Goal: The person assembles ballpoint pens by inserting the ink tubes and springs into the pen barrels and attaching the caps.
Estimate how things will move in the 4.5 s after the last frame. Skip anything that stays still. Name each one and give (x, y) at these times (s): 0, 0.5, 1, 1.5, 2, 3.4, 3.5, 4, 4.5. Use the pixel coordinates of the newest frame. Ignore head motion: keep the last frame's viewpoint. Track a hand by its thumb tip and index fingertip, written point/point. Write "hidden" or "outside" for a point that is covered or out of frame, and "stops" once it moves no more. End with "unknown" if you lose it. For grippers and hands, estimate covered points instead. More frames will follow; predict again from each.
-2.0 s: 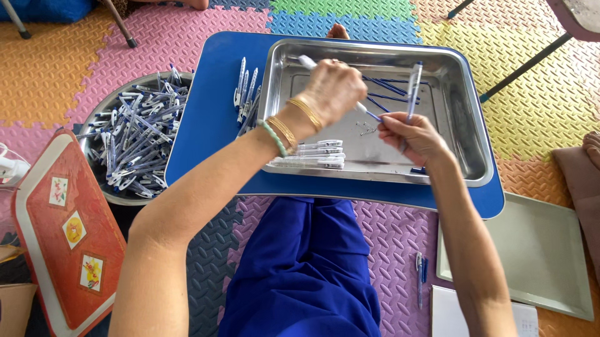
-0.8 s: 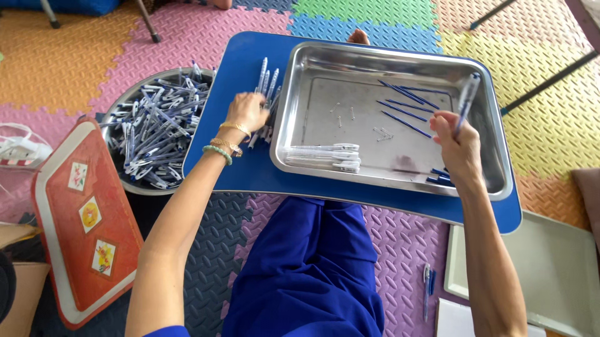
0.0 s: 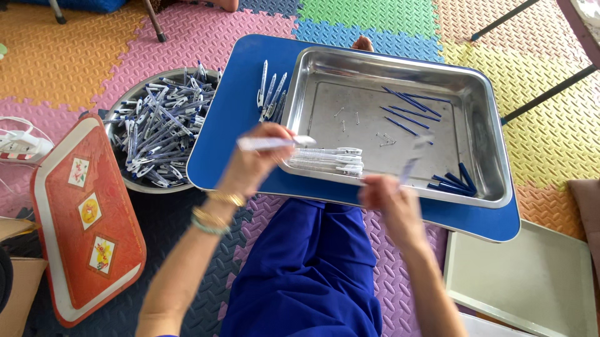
blue and white ballpoint pen: (411, 167) (396, 159) (437, 185) (413, 203) (407, 227) (396, 155) (392, 151) (483, 117) (453, 151)
clear pen with white clip: (275, 142) (329, 210) (338, 205) (339, 205) (339, 206) (340, 204) (341, 193) (339, 173) (343, 164)
dark blue pen plunger: hidden hidden hidden hidden hidden hidden hidden (430, 142) (447, 186)
left hand: (297, 151)/(290, 137) (341, 205)/(343, 197) (342, 208)/(350, 186) (345, 207)/(354, 185) (344, 205)/(351, 185) (351, 203)/(366, 172) (351, 193)/(366, 163) (349, 174)/(368, 153) (360, 168)/(380, 154)
right hand: (388, 174)/(362, 184) (372, 167)/(356, 171) (414, 176)/(382, 188) (357, 193)/(361, 191) (350, 195)/(355, 197) (368, 157)/(368, 177) (372, 150)/(374, 179) (455, 122)/(443, 147) (459, 163)/(464, 164)

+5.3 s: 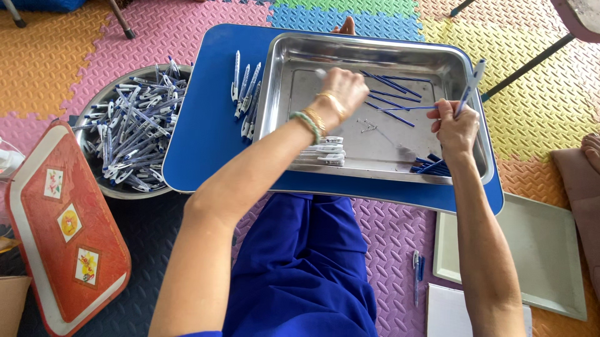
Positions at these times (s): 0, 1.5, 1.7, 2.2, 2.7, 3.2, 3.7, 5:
blue and white ballpoint pen: (469, 90) (449, 95) (443, 99) (452, 115) (467, 150) (412, 169) (374, 189) (395, 216)
clear pen with white clip: (337, 84) (309, 145) stops
clear pen with white clip: (243, 88) (243, 88) (242, 88) (228, 113) (220, 143) (214, 177) (282, 193) (300, 195)
left hand: (348, 94)/(352, 95) (252, 114)/(247, 104) (249, 108)/(239, 100) (239, 139)/(246, 134) (228, 141)/(228, 137) (235, 165)/(239, 152) (301, 191)/(307, 166) (314, 193)/(320, 172)
right hand: (444, 98)/(435, 105) (425, 105)/(420, 102) (417, 110)/(408, 109) (422, 123)/(413, 122) (453, 133)/(418, 141) (366, 170)/(366, 160) (314, 183)/(320, 176) (359, 174)/(338, 189)

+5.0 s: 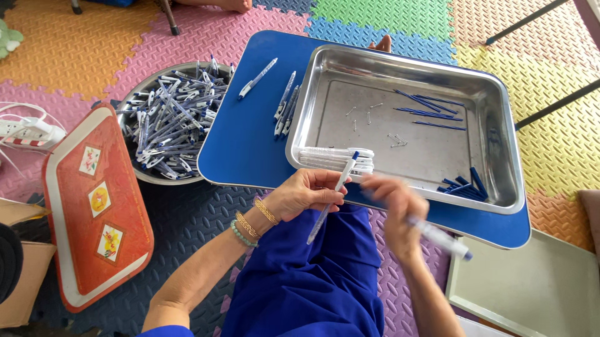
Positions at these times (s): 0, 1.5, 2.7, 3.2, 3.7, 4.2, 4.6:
blue and white ballpoint pen: (427, 230) (447, 133) (437, 111) (436, 124) (443, 150) (414, 113) (431, 128)
clear pen with white clip: (333, 198) (361, 181) (345, 143) (341, 150) (347, 137) stops
thin blue ink tube: hidden (416, 148) (415, 129) (433, 122) (433, 122) hidden hidden
dark blue pen plunger: hidden hidden (429, 146) (429, 146) (429, 146) (429, 146) (454, 143)
small metal springs: (397, 141) (397, 141) (397, 141) (397, 141) (397, 141) (403, 121) (412, 107)
left hand: (342, 199)/(349, 179) (373, 177)/(393, 154) (347, 143)/(354, 149) (348, 153)/(354, 146) (293, 93)/(298, 80) (390, 136)/(382, 111) (404, 121)/(406, 102)
right hand: (394, 185)/(369, 197) (424, 143)/(408, 148) (434, 115)/(427, 121) (433, 136)/(436, 128) (451, 160)/(454, 165) (424, 119)/(418, 112) (440, 138)/(432, 120)

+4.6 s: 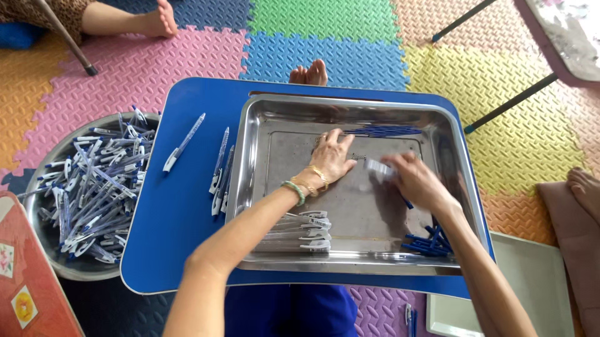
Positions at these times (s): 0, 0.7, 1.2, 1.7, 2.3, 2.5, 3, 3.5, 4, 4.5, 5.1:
blue and white ballpoint pen: (382, 168) (331, 127) (373, 125) (422, 142) (418, 208) (337, 233) (371, 250) (399, 245) (393, 251) (392, 243) (414, 239)
clear pen with white clip: (184, 143) (184, 143) (184, 143) (184, 143) (201, 130) (265, 169) (303, 266) (315, 237) (319, 242) (312, 241) (306, 222)
dark blue pen plunger: (406, 199) (410, 189) (413, 183) stops
bunch of blue ink tubes: (382, 131) (395, 113) (415, 118) (399, 124) stops
small metal springs: (356, 157) hidden hidden (340, 143) stops
left hand: (354, 161)/(352, 138) (362, 161)/(368, 151) (357, 157)/(359, 145) (260, 100)/(263, 87) (203, 133)/(198, 114) (265, 171)/(262, 147) (308, 259)/(325, 248) (316, 240)/(326, 222) (323, 248)/(332, 222) (316, 244)/(323, 218) (311, 227)/(319, 206)
right hand: (393, 178)/(382, 159) (343, 123)/(333, 117) (388, 127)/(377, 116) (414, 148)/(417, 135) (397, 204)/(394, 187) (317, 230)/(319, 195) (338, 248)/(330, 237) (344, 235)/(352, 226) (331, 239)/(339, 232) (333, 233)/(340, 231) (363, 219)/(353, 225)

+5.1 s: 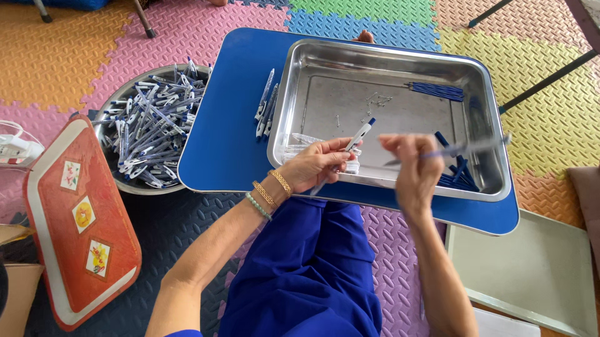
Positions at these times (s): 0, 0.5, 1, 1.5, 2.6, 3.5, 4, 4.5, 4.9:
blue and white ballpoint pen: (450, 152) (435, 94) (463, 131) (428, 117) (459, 102) (372, 130) (365, 150) (418, 179) (407, 177)
clear pen with white clip: (343, 156) (347, 157) (340, 149) (366, 115) (318, 144) stops
clear pen with white clip: (265, 94) (265, 94) (265, 94) (265, 94) (269, 94) (280, 109) (322, 197) (332, 172) (331, 174)
thin blue ink tube: hidden hidden hidden (399, 142) (414, 111) stops
dark blue pen plunger: hidden (393, 132) (411, 140) (430, 148) stops
left hand: (350, 155)/(358, 141) (358, 159)/(371, 139) (352, 157)/(361, 145) (376, 119)/(378, 122) (267, 100)/(266, 86) (315, 132)/(310, 117) (338, 191)/(351, 172) (334, 158)/(346, 152) (335, 164)/(343, 152)
right hand: (404, 133)/(393, 143) (412, 106)/(399, 127) (444, 149)/(467, 144) (399, 133)/(391, 136) (443, 117)/(440, 104) (337, 143)/(332, 125) (344, 163)/(343, 163) (361, 168)/(368, 162) (347, 164)/(355, 162)

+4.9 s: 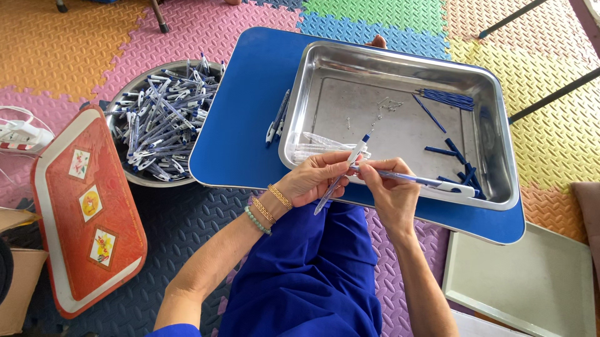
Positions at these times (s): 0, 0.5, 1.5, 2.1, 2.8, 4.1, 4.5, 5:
blue and white ballpoint pen: (419, 181) (406, 198) (475, 101) (429, 123) (435, 110) (433, 101) (471, 81) (409, 132)
clear pen with white clip: (341, 175) (341, 176) (335, 190) (366, 142) (350, 81) (334, 144) stops
clear pen with white clip: (277, 117) (277, 117) (277, 117) (277, 117) (277, 117) (277, 117) (278, 118) (263, 105)
thin blue ink tube: hidden hidden hidden hidden (398, 117) hidden hidden (447, 118)
left hand: (346, 165)/(355, 154) (347, 164)/(354, 157) (356, 171)/(372, 157) (384, 150)/(389, 142) (367, 93)/(364, 85) (275, 124)/(265, 112) (278, 125)/(277, 121) (283, 116)/(275, 106)
right hand: (359, 165)/(367, 164) (353, 169)/(362, 172) (453, 119)/(441, 130) (419, 144)/(404, 144) (417, 123)/(413, 126) (432, 115)/(438, 116) (454, 95)/(436, 109) (397, 144)/(372, 153)

